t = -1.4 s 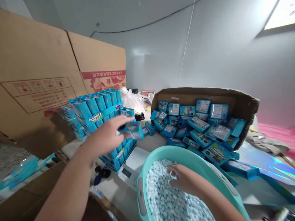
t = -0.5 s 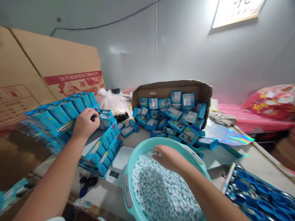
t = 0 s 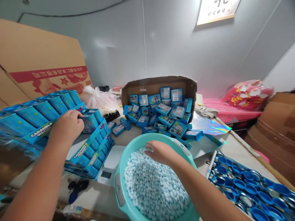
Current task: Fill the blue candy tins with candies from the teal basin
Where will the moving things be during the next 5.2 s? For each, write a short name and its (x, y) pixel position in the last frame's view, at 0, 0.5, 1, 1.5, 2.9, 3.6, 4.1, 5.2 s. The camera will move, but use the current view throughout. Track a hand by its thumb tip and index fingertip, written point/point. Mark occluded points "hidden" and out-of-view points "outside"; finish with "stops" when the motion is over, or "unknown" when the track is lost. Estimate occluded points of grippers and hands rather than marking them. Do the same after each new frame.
blue candy tin: hidden hidden (196, 141) (138, 149) (139, 145) (145, 159) stops
handful of pale blue candies: hidden hidden hidden hidden hidden (161, 148) (156, 151) (151, 152)
left hand: (80, 119)/(82, 116) (102, 133)/(98, 131) (130, 151)/(124, 137) (143, 149)/(139, 142) (142, 149)/(140, 139) (148, 165)/(149, 155) (148, 166)/(150, 154) (148, 164)/(148, 157)
right hand: (146, 152)/(147, 152) (180, 137)/(184, 141) (199, 141)/(204, 137) (155, 205)/(155, 166) (140, 154)/(136, 159) (164, 135)/(161, 140) (162, 140)/(158, 143) (156, 137)/(152, 146)

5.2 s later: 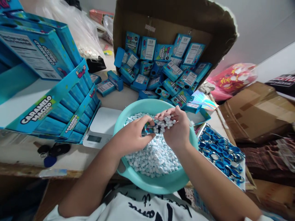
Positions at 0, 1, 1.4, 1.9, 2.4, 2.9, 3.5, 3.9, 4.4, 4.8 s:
blue candy tin: (149, 129) (148, 126) (147, 124) (147, 121) (143, 116) (143, 115) (145, 119) (150, 128) (151, 127) (148, 127)
handful of pale blue candies: (164, 123) (156, 127) hidden hidden hidden hidden hidden hidden hidden hidden
handful of pale blue candies: hidden hidden hidden hidden hidden hidden (164, 129) (166, 120) (163, 122) (164, 124)
left hand: (154, 134)/(154, 126) (149, 132)/(149, 127) (149, 130)/(148, 120) (148, 129)/(147, 115) (146, 122)/(143, 110) (146, 119)/(143, 107) (146, 124)/(146, 110) (151, 134)/(157, 121) (155, 133)/(160, 124) (157, 131)/(159, 122)
right hand: (175, 105)/(169, 116) (169, 110)/(155, 115) (151, 122)/(148, 112) (159, 115)/(154, 115) (146, 141)/(142, 126) (133, 156)/(138, 125) (153, 134)/(154, 130) (168, 110)/(169, 110) (170, 107)/(171, 116) (170, 99)/(169, 112)

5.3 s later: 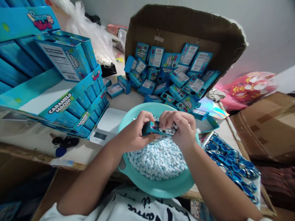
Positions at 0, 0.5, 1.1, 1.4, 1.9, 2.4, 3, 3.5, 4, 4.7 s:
blue candy tin: (153, 128) (152, 124) (158, 125) (159, 125) (153, 121) (103, 106) (112, 118) stops
left hand: (159, 136)/(152, 122) (161, 136)/(159, 115) (161, 132)/(162, 115) (164, 132)/(162, 116) (158, 125)/(156, 110) (112, 110)/(93, 109) (88, 156)/(89, 153) (78, 165)/(79, 160) (77, 166)/(80, 161) (76, 168)/(80, 162)
right hand: (174, 114)/(169, 130) (183, 110)/(174, 127) (184, 105)/(178, 113) (184, 106)/(175, 109) (187, 107)/(160, 102) (147, 135)/(145, 126) (152, 138)/(150, 140) (152, 130)/(151, 131) (116, 111)/(113, 110) (122, 108)/(117, 109)

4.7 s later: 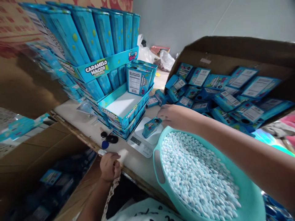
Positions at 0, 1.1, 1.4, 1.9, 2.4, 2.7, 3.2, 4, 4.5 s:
right hand: (166, 121)/(161, 121) (184, 147)/(184, 149) (171, 123)/(168, 124) (162, 120)/(153, 119) (178, 160)/(174, 152) (183, 158)/(182, 163) (177, 145)/(177, 148) (164, 118)/(159, 121) (182, 157)/(178, 155)

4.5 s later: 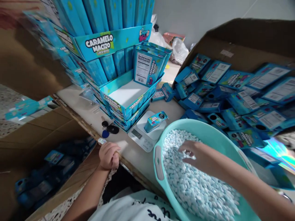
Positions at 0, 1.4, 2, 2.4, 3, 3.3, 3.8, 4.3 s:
blue candy tin: (155, 122) (155, 122) (155, 122) (155, 122) (155, 122) (155, 122) (153, 118) (169, 121)
left hand: (116, 152)/(120, 150) (192, 164)/(188, 163) (166, 112)/(167, 109) (166, 108)/(170, 99) (116, 112)/(122, 95) (152, 126)/(165, 121) (159, 123)/(152, 112) (163, 125)/(178, 116)
right hand: (184, 156)/(179, 153) (193, 165)/(187, 160) (197, 169)/(191, 162) (197, 169)/(191, 163) (193, 170)/(188, 161) (193, 170)/(189, 162) (195, 173)/(190, 162) (198, 173)/(192, 162)

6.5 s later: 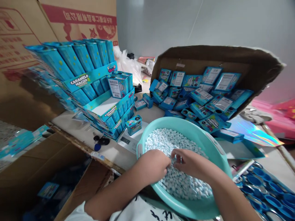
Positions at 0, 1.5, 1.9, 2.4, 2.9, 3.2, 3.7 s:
left hand: (165, 168)/(166, 170) (140, 116)/(140, 117) (139, 112)/(139, 109) (167, 162)/(172, 160) (172, 154)/(176, 146) (165, 156)/(162, 158) (164, 158)/(163, 160)

